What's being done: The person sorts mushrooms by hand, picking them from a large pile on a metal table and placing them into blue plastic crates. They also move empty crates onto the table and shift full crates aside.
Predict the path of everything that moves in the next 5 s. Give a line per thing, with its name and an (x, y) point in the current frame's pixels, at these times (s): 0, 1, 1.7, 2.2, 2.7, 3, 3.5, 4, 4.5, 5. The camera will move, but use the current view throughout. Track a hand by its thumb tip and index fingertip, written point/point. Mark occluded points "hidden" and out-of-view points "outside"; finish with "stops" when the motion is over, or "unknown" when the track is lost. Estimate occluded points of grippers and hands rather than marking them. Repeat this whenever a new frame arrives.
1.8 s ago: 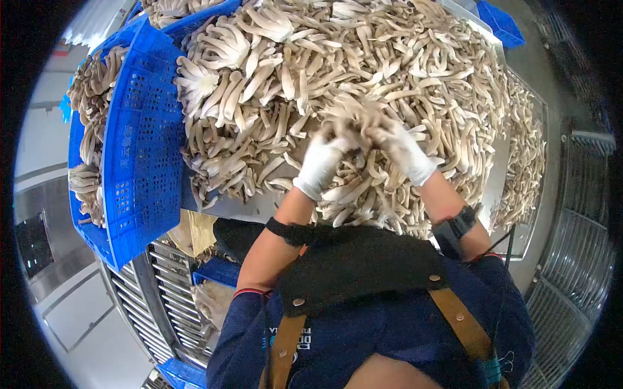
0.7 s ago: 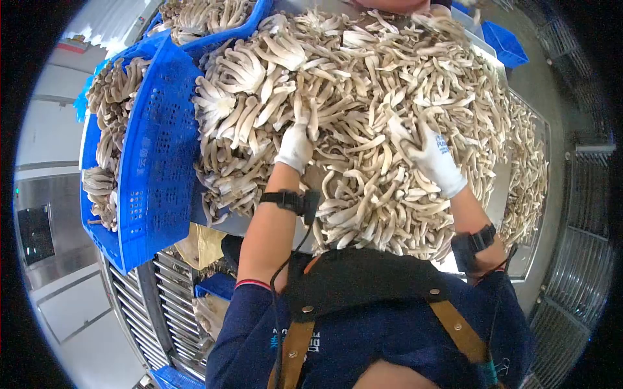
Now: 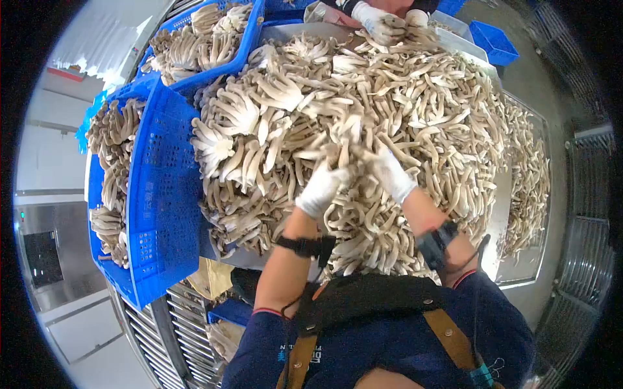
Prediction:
heap of loose mushrooms: (394, 156) (399, 179) (395, 167) (395, 167) (395, 167) (395, 167) (394, 157) (399, 159) stops
left hand: (350, 166)/(351, 148) (344, 214)/(340, 214) (361, 194)/(358, 176) (364, 218)/(359, 198) (372, 217)/(358, 203) (374, 206)/(373, 193) (351, 231)/(344, 206) (324, 167)/(323, 159) (341, 198)/(334, 181) (342, 212)/(336, 196)
right hand: (357, 155)/(359, 130) (401, 208)/(390, 178) (392, 196)/(390, 169) (400, 197)/(391, 175) (400, 198)/(402, 181) (388, 201)/(386, 189) (358, 202)/(349, 171) (333, 149)/(332, 140) (367, 162)/(368, 150) (344, 186)/(339, 168)

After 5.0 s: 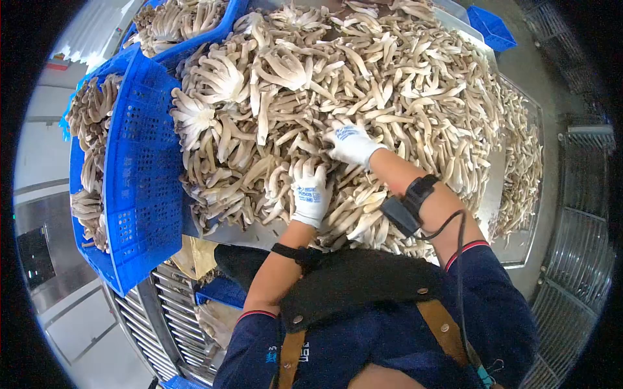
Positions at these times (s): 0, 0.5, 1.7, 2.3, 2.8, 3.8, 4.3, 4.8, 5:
fan-shaped mushroom cluster: (287, 71) (287, 71) (290, 61) (318, 154) (345, 200) (348, 205) hidden hidden hidden
heap of loose mushrooms: (399, 131) (399, 131) (399, 131) (399, 131) (399, 131) (399, 131) (379, 125) (385, 130) (375, 131)
left hand: (329, 183)/(323, 165) (355, 210)/(357, 201) (316, 68)/(289, 72) (315, 168)/(318, 151) (350, 183)/(352, 172) (342, 173)/(330, 156) (344, 174)/(331, 159) (388, 158)/(377, 131) (306, 142)/(312, 134)
right hand: (332, 155)/(326, 136) (370, 213)/(355, 184) (467, 260)/(460, 242) (358, 150)/(355, 130) (363, 162)/(357, 150) (370, 167)/(371, 144) (371, 164)/(350, 135) (387, 121)/(356, 110) (348, 98)/(339, 84)

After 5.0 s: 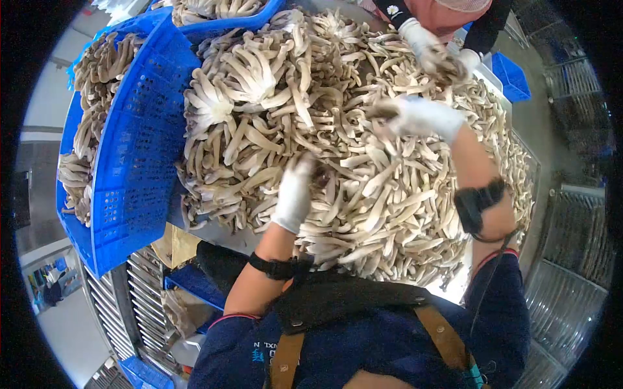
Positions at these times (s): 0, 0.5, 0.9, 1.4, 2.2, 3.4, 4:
heap of loose mushrooms: (394, 170) (392, 171) (406, 177) (398, 178) (374, 170) (382, 156) (400, 164)
left hand: (322, 163)/(328, 155) (367, 172)/(369, 157) (391, 204)/(383, 165) (346, 208)/(336, 184) (296, 239)/(274, 206) (301, 197)/(286, 177) (249, 194)/(253, 185)
right hand: (378, 132)/(369, 113) (366, 161)/(355, 130) (407, 183)/(406, 155) (438, 196)/(447, 173) (433, 182)/(447, 161) (312, 194)/(299, 174) (279, 146)/(266, 116)

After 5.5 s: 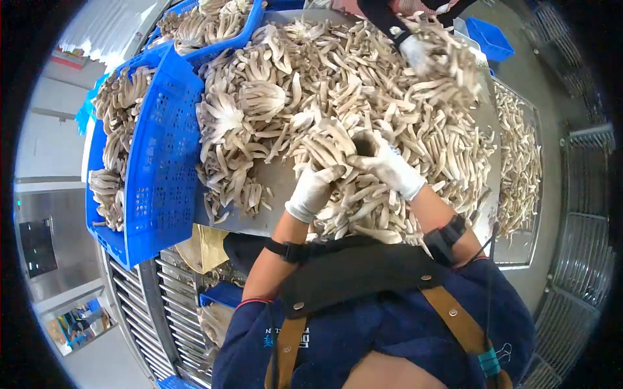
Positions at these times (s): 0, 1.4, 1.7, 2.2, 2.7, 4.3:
curved-stem mushroom cluster: (329, 144) (341, 159) hidden hidden hidden hidden
left hand: (339, 163)/(340, 148) (335, 169)/(340, 163) (310, 165)/(309, 162) (323, 146)/(330, 142) (314, 154)/(314, 145) (298, 145)/(291, 132)
right hand: (351, 155)/(348, 139) (347, 153)/(342, 133) (305, 122)/(298, 100) (343, 144)/(343, 132) (356, 132)/(363, 113) (344, 95)/(326, 79)

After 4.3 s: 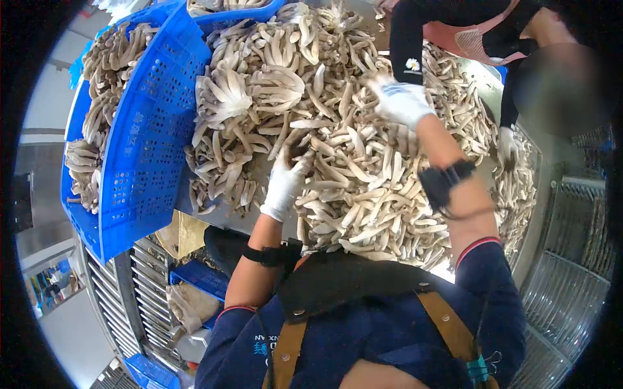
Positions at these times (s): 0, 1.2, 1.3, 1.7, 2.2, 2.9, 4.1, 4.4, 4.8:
brownish mushroom cluster: (277, 88) (277, 88) (277, 88) (277, 88) (277, 88) (277, 88) (275, 85) (349, 209) (374, 207)
heap of loose mushrooms: (375, 165) (362, 143) (376, 150) (384, 154) (376, 167) (425, 120) (409, 110) stops
left hand: (315, 156)/(306, 135) (310, 165)/(294, 149) (329, 170)/(323, 156) (320, 166)/(312, 145) (296, 259)/(289, 212) (442, 159)/(435, 131) (281, 108)/(282, 98) (334, 223)/(333, 196) (382, 214)/(380, 203)
right hand: (374, 107)/(358, 83) (364, 175)/(362, 162) (391, 156)/(388, 137) (359, 158)/(356, 138) (425, 219)/(419, 197) (476, 171)/(475, 166) (285, 106)/(292, 75) (355, 221)/(353, 202) (385, 207)/(384, 193)

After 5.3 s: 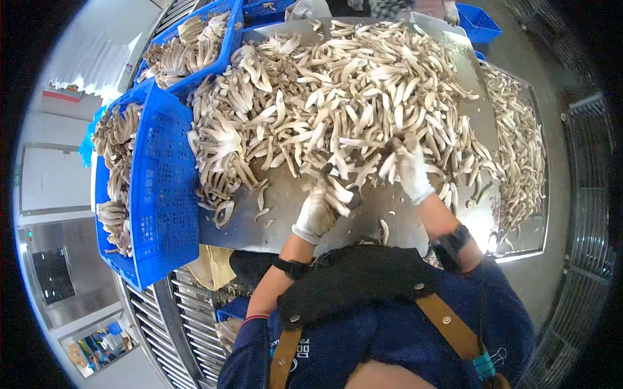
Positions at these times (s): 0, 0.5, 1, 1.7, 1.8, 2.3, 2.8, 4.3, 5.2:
white-based mushroom cluster: (218, 142) (218, 142) (218, 142) (222, 141) (223, 138) (251, 153) (334, 164) (344, 163) (339, 177)
heap of loose mushrooms: (375, 97) (375, 97) (370, 107) (380, 85) (376, 85) (388, 98) stops
left hand: (323, 170)/(341, 170) (337, 190)/(338, 191) (286, 167)/(285, 168) (213, 159)/(221, 156) (206, 144)/(221, 138) (251, 163)/(233, 138) (337, 194)/(330, 166) (366, 185)/(362, 159) (351, 187)/(350, 179)
right hand: (390, 144)/(396, 126) (362, 181)/(375, 136) (403, 140)/(408, 122) (354, 97)/(356, 77) (363, 97)/(364, 81) (250, 162)/(251, 118) (350, 171)/(353, 156) (368, 175)/(372, 155) (353, 181)/(354, 160)

